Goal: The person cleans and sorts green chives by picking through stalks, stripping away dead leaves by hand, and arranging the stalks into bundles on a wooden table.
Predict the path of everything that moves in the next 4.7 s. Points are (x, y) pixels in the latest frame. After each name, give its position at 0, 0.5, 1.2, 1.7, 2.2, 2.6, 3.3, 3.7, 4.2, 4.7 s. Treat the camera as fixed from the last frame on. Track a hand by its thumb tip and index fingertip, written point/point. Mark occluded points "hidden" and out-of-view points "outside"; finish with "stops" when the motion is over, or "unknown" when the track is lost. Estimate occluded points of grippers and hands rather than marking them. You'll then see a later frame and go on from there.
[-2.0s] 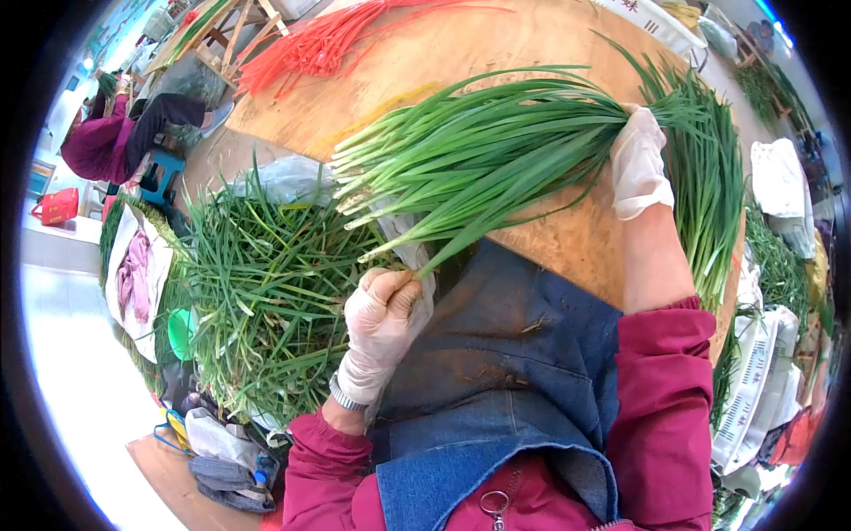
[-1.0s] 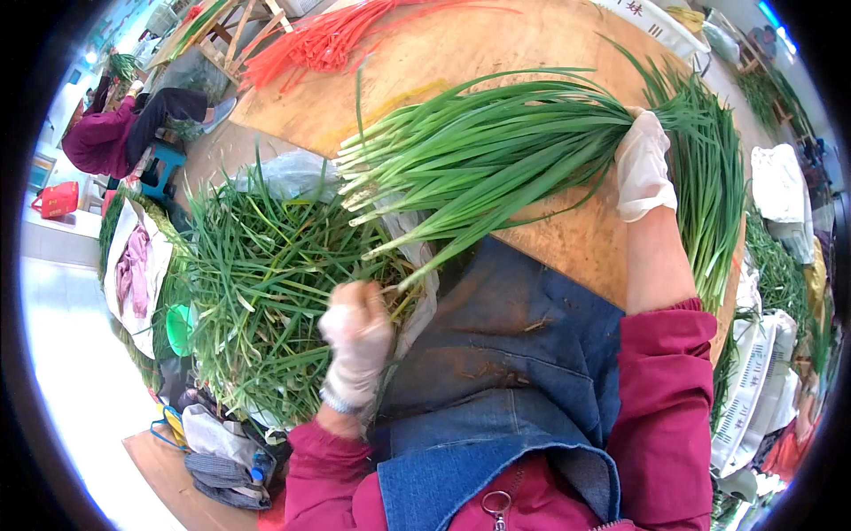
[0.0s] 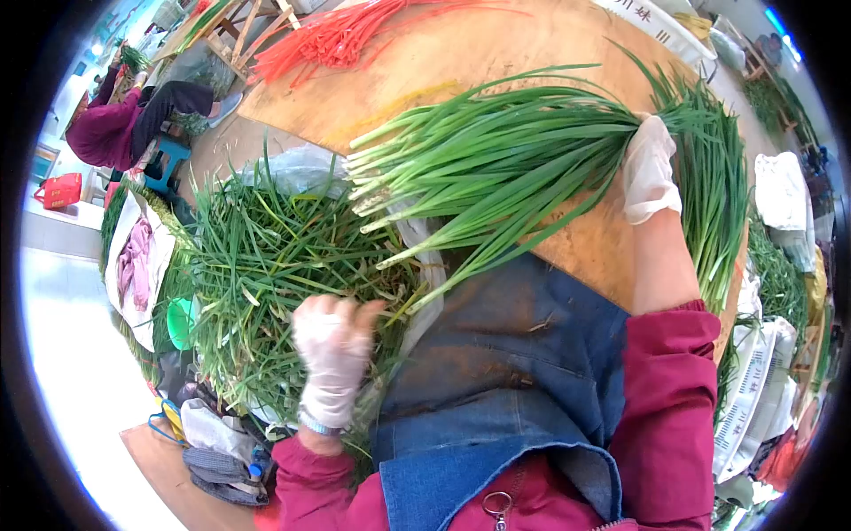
large bunch of green chives: (505, 157) (505, 159) (508, 150) (506, 157) (505, 159) (509, 157) (511, 163) (509, 169) stops
left hand: (378, 305)/(355, 306) (356, 299)/(344, 297) (437, 267)/(426, 272) (418, 255)/(417, 255) (250, 339)/(242, 332) (413, 243)/(410, 214) (411, 268)/(409, 273) (255, 344)/(250, 346) (421, 247)/(414, 231) (413, 259)/(405, 261)
right hand: (639, 109)/(634, 116) (638, 108)/(633, 116) (639, 109)/(630, 118) (641, 112)/(628, 115) (639, 109)/(630, 117) (643, 113)/(627, 118) (637, 108)/(625, 116) (635, 109)/(625, 117) (639, 113)/(625, 118) (641, 93)/(633, 97)

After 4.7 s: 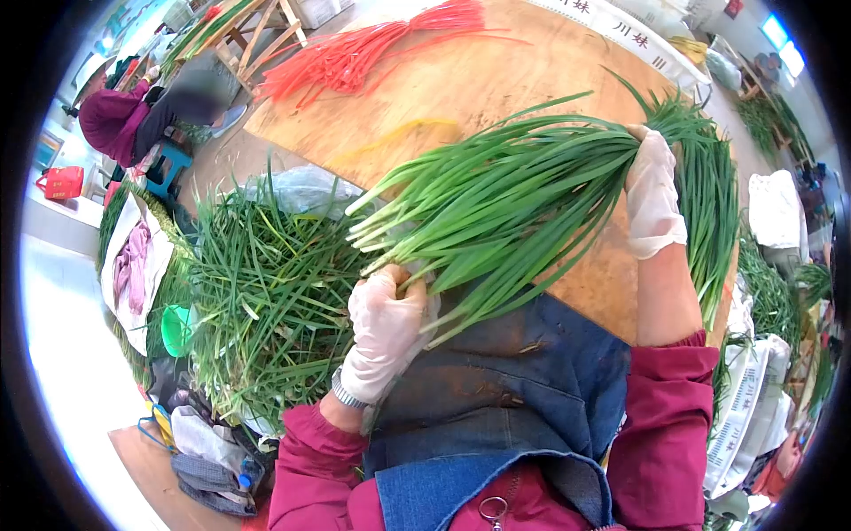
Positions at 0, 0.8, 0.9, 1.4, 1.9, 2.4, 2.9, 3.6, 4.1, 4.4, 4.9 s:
large bunch of green chives: (508, 202) (516, 214) (515, 215) (514, 219) (514, 219) (527, 203) stops
few green chive stalks: hidden hidden hidden hidden hidden hidden hidden hidden (475, 246) (498, 263) (524, 271)
left hand: (410, 283)/(402, 284) (427, 282)/(421, 267) (426, 284)/(422, 270) (301, 309)/(304, 305) (407, 299)/(397, 277) (428, 307)/(428, 299) (395, 369)/(408, 358) (406, 339)/(398, 319) (409, 322)/(408, 315) (436, 350)/(436, 338) (473, 334)/(477, 335)
right hand: (633, 125)/(625, 128) (633, 149)/(622, 155) (633, 148)/(621, 154) (639, 148)/(624, 153) (637, 146)/(621, 148) (662, 94)/(656, 113) (510, 313)/(510, 328) (588, 286)/(597, 284) (525, 311)/(522, 294) (502, 312)/(501, 310) (501, 308)/(497, 316)

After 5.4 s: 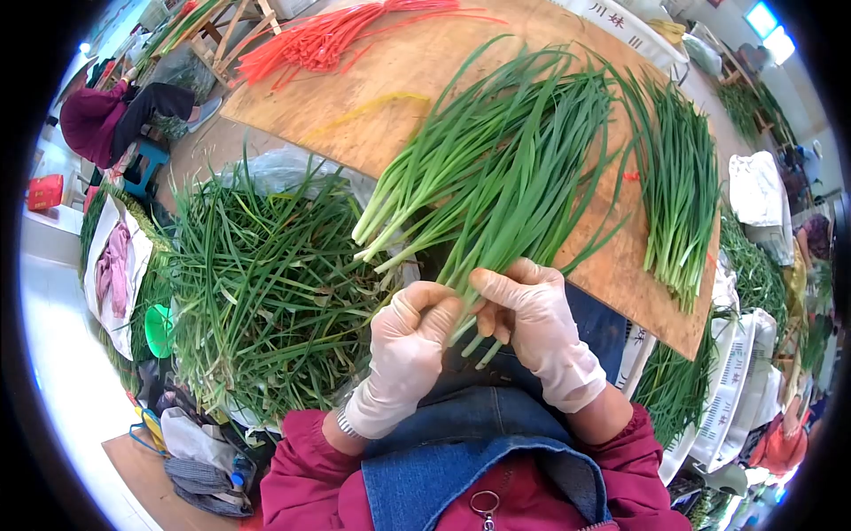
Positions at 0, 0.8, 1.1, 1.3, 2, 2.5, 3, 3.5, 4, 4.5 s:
few green chive stalks: (505, 236) (528, 241) (536, 245) (537, 247) (518, 254) hidden hidden hidden hidden hidden
thin chive stalk: hidden hidden hidden (431, 171) (243, 299) stops
single green chive stalk: hidden hidden hidden hidden hidden (467, 200) (498, 221) (521, 221) (527, 222) (530, 222)
left hand: (447, 298)/(452, 298) (481, 316)/(479, 309) (475, 307)/(475, 302) (430, 301)/(436, 301) (362, 265)/(349, 253) (417, 297)/(410, 283) (378, 304)/(379, 301) (187, 363)/(188, 361) (407, 260)/(406, 253) (252, 332)/(250, 321)
right hand: (482, 268)/(477, 278) (500, 274)/(495, 290) (502, 278)/(495, 290) (509, 266)/(503, 273) (541, 267)/(534, 292) (452, 227)/(449, 239) (489, 247)/(487, 248) (492, 239)/(491, 243) (504, 238)/(491, 247) (507, 237)/(495, 245)

